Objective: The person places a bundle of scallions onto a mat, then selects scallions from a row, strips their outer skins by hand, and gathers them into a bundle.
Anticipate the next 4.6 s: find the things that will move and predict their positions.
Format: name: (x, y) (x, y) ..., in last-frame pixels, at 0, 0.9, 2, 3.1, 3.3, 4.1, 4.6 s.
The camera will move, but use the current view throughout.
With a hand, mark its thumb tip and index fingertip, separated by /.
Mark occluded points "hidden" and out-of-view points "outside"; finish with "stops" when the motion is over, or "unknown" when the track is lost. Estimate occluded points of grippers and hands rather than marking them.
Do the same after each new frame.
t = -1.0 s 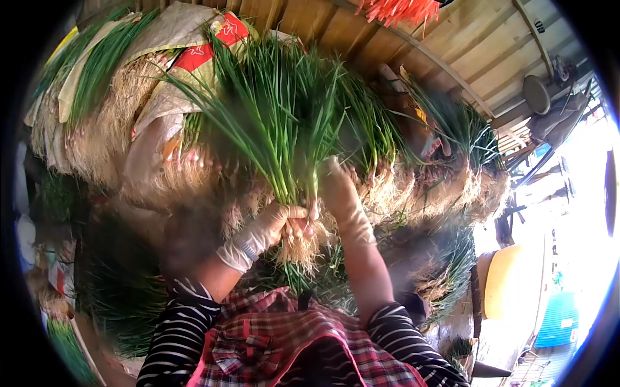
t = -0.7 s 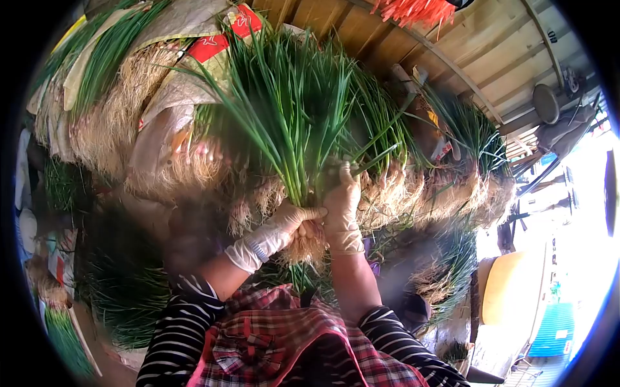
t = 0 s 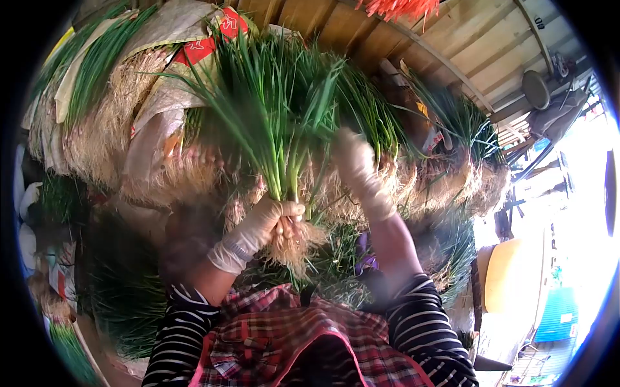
bundle of green scallions: (276, 164) (265, 169) (295, 159) (280, 137) (265, 136) (291, 166) (271, 158)
single scallion: hidden hidden hidden (434, 118) (428, 109) (321, 166) hidden
left hand: (302, 210)/(302, 202) (273, 211)/(284, 214) (316, 192)/(321, 197) (307, 189)/(304, 175) (305, 176)/(302, 169) (314, 201)/(319, 201) (292, 206)/(300, 188)
right hand: (335, 145)/(335, 149) (284, 207)/(275, 186) (348, 208)/(350, 189) (429, 146)/(427, 139) (438, 124)/(433, 122) (353, 194)/(347, 190) (350, 183)/(346, 173)

